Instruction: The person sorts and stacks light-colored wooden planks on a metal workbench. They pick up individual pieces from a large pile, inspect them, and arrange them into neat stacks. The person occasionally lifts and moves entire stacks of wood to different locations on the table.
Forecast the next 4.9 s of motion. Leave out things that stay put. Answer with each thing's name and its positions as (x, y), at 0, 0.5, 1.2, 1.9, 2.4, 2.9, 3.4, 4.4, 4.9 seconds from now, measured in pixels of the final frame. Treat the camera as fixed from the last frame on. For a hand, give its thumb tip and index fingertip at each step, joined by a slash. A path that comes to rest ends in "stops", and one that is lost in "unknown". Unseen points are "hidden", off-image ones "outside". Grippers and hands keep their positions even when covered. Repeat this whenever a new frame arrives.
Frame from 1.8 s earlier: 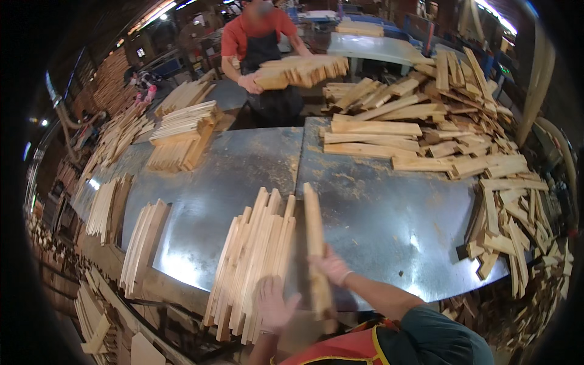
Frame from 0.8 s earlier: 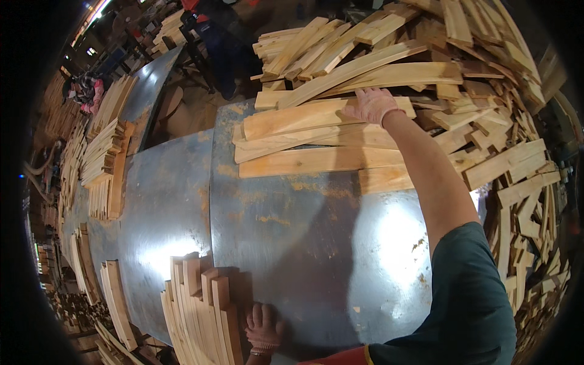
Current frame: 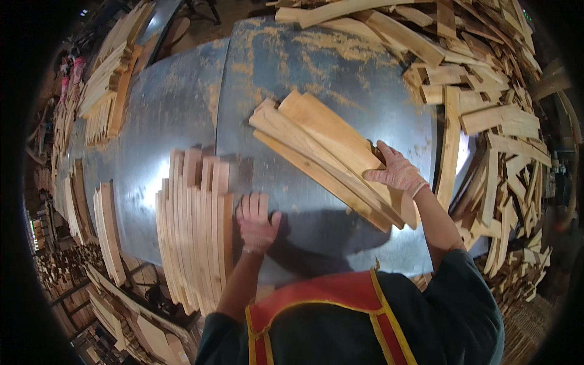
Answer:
wide golden plank: (345, 149) (305, 219) (237, 248) hidden hidden hidden hidden hidden hidden
pair of pale pinkish planks: (324, 162) (281, 168) (314, 200) (272, 216) (251, 293) (251, 293) hidden hidden hidden
golden wooden plank: (319, 181) (282, 197) (282, 197) (282, 197) (282, 197) (294, 188) (250, 241) hidden hidden
yellowish wooden plank: (449, 146) (449, 146) (449, 146) (414, 173) (261, 293) (196, 266) hidden hidden hidden
pale wooden plank: (491, 187) (491, 187) (491, 187) (491, 187) (491, 187) (491, 187) (491, 187) (486, 189) (401, 231)
light yellow plank: hidden hidden (486, 229) (486, 229) (486, 229) (486, 229) (486, 229) (475, 221) (445, 236)
left hand: (278, 214)/(263, 195) (292, 253)/(278, 228) (284, 249)/(267, 227) (280, 268)/(261, 251) (252, 303)/(230, 286) (259, 289)/(248, 275) (255, 289)/(241, 274) (470, 202)/(462, 202) (369, 274)/(363, 274)
right hand: (364, 178)/(380, 141) (299, 231)/(324, 199) (327, 246)/(338, 208) (414, 198)/(419, 185) (313, 290)/(291, 280) (316, 243)/(329, 215) (253, 292)/(252, 276) (486, 218)/(482, 215) (409, 250)/(414, 238)

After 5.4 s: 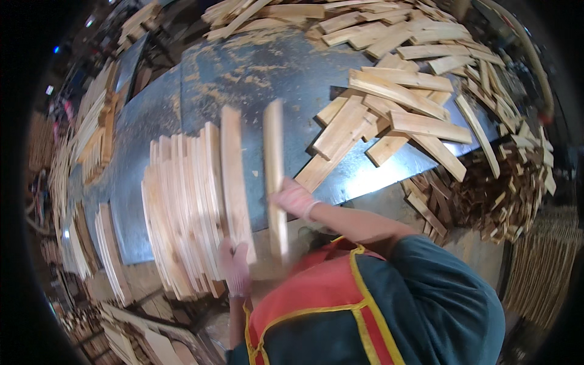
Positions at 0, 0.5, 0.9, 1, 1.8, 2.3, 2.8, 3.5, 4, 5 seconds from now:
pair of light planks: (335, 139) (335, 139) (321, 143) (319, 148) (261, 162) (233, 189) hidden hidden hidden hidden
pinkish wooden plank: (431, 127) (431, 127) (426, 129) (415, 106) (337, 132) (248, 179) hidden hidden hidden hidden
knotty yellow plank: (397, 94) (397, 94) (397, 94) (366, 82) (328, 130) hidden hidden hidden hidden hidden
long pale plank: (406, 78) (406, 78) (406, 78) (406, 78) (406, 78) (406, 78) (406, 78) (304, 123) (253, 173) hidden
tan wooden plank: (440, 155) (440, 155) (440, 155) (440, 155) (440, 155) (440, 155) (418, 122) (387, 94) (265, 161) hidden
left hand: (243, 249)/(238, 244) (281, 213)/(267, 193) (333, 162)/(319, 132) (338, 165)/(323, 131) (279, 187)/(266, 176) (280, 235)/(250, 214) (300, 132)/(288, 102) (304, 196)/(307, 196) (278, 220)/(246, 206) (305, 170)/(285, 157)
right hand: (271, 196)/(280, 192) (346, 137)/(347, 119) (423, 135)/(416, 112) (416, 116)/(409, 91) (329, 133)/(327, 125) (266, 197)/(264, 183) (425, 139)/(422, 116) (383, 106)/(380, 95) (272, 189)/(275, 188) (323, 55)/(335, 54)

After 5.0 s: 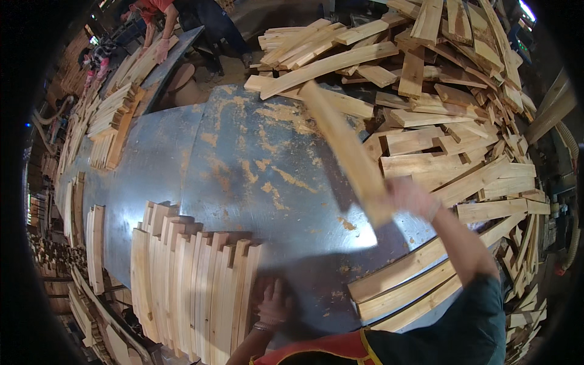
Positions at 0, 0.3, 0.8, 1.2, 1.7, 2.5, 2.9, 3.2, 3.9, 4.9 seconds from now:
short pale plank: (347, 153) (312, 274) (312, 274) (312, 274) (312, 274) (312, 274) (312, 274) (312, 274) (312, 274) (267, 308)
long tan plank: hidden hidden (379, 98) (341, 257) (341, 257) (341, 257) (341, 257) (341, 257) (341, 257) (300, 307)
long curved pale plank: (328, 67) (328, 67) (328, 67) (328, 67) (328, 67) (349, 292) (274, 314) (245, 327) hidden hidden
wide tan plank: (315, 95) (315, 95) (315, 95) (315, 95) (319, 102) (349, 153) (349, 153) (349, 153) (419, 50) hidden
left hand: (291, 301)/(277, 280) (290, 300)/(275, 280) (291, 304)/(278, 284) (290, 298)/(280, 277) (291, 305)/(279, 284) (290, 296)/(280, 278) (284, 306)/(270, 281) (253, 331)/(238, 315) (310, 326)/(308, 308) outside/(259, 335)
right hand: (368, 202)/(385, 192) (391, 105)/(388, 114) (384, 104)/(385, 110) (359, 310)/(359, 309) (350, 118)/(360, 101) (376, 315)/(367, 298) (299, 328)/(302, 313) (325, 252)/(329, 252) (415, 174)/(419, 169) (297, 323)/(303, 308)

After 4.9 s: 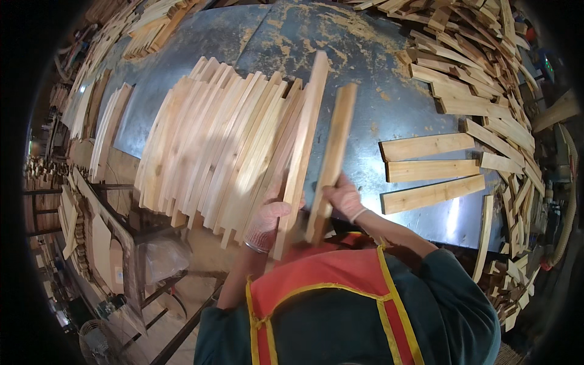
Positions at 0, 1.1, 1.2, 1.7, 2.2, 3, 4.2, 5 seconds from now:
knotty light plank: (427, 145) (427, 145) (441, 142) (411, 161) (294, 155) hidden hidden hidden
knotty golden plank: (433, 170) (433, 170) (433, 170) (422, 172) (415, 173) (402, 153) (297, 166) hidden
long golden plank: (433, 193) (433, 193) (433, 193) (433, 185) (424, 189) (405, 163) (310, 163) hidden
narrow pale plank: (485, 237) (485, 237) (485, 237) (485, 237) (485, 237) (477, 234) (418, 164) hidden
left hand: (288, 206)/(293, 171) (456, 111)/(447, 86) (420, 151)/(418, 122) (398, 186)/(393, 176) (289, 186)/(282, 159) (385, 194)/(381, 167) (251, 229)/(230, 214) (276, 184)/(261, 158)
right hand: (324, 186)/(329, 175) (441, 210)/(448, 205) (445, 208)/(459, 203) (429, 180)/(440, 180) (417, 180)/(435, 177) (470, 241)/(476, 235) (410, 173)/(428, 164) (386, 87)/(395, 82)

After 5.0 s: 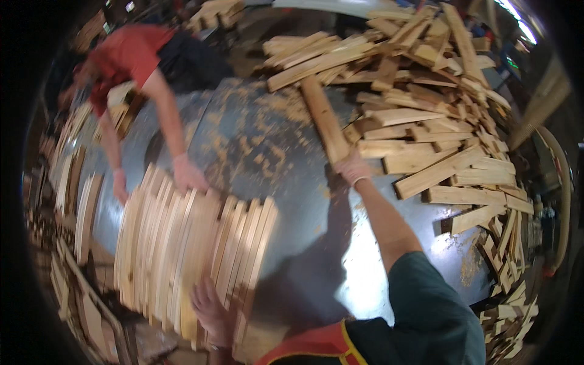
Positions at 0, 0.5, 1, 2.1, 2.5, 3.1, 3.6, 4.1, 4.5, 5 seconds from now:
brownish wooden plank: (325, 119) (329, 181) (374, 87) hidden hidden hidden hidden hidden hidden hidden
long wide pale plank: (440, 172) (440, 172) (440, 172) (440, 172) (451, 177) (482, 180) hidden hidden hidden hidden
long knotty pale plank: (465, 195) (465, 195) (465, 195) (459, 191) (457, 196) (422, 244) (466, 215) (471, 216) (417, 230) (257, 272)
pale wooden plank: hidden hidden hidden hidden hidden hidden (443, 161) (470, 187) (410, 226) (239, 271)
left hand: (226, 305)/(206, 288) (286, 301)/(276, 273) (301, 298)/(300, 273) (385, 220)/(390, 193) (405, 219)/(406, 215) (428, 255)/(431, 243) (438, 184)/(438, 158) (442, 211)/(439, 205) (389, 277)/(380, 264) (253, 313)/(244, 302)
right hand: (327, 172)/(338, 161) (331, 249)/(322, 244) (368, 159)/(370, 160) (458, 188)/(449, 192) (451, 195)/(448, 194) (410, 252)/(408, 251) (452, 228)/(449, 221) (461, 220)/(459, 219) (387, 269)/(387, 259) (388, 270)/(384, 260)

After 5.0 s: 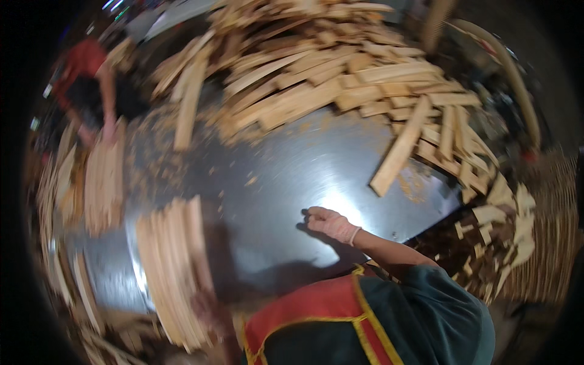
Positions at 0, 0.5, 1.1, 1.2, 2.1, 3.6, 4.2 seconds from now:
tan wooden plank: (401, 146) (400, 147) (399, 154) (399, 154) (399, 154) (342, 182) (248, 228)
long whitish plank: (396, 74) (396, 74) (400, 76) (401, 82) (350, 4) hidden hidden
narrow tan plank: hidden (465, 131) (465, 131) (465, 131) (465, 131) (463, 146) (260, 226)
left hand: (215, 299)/(203, 291) (280, 201)/(275, 171) (370, 93)/(368, 74) (379, 105)/(373, 90) (314, 240)/(299, 217) (339, 213)/(346, 208) (272, 278)/(256, 264)
right hand: (309, 221)/(308, 212) (414, 118)/(414, 120) (419, 92)/(418, 96) (418, 99)/(415, 102) (363, 44)/(358, 44) (460, 157)/(458, 157) (299, 285)/(288, 257)

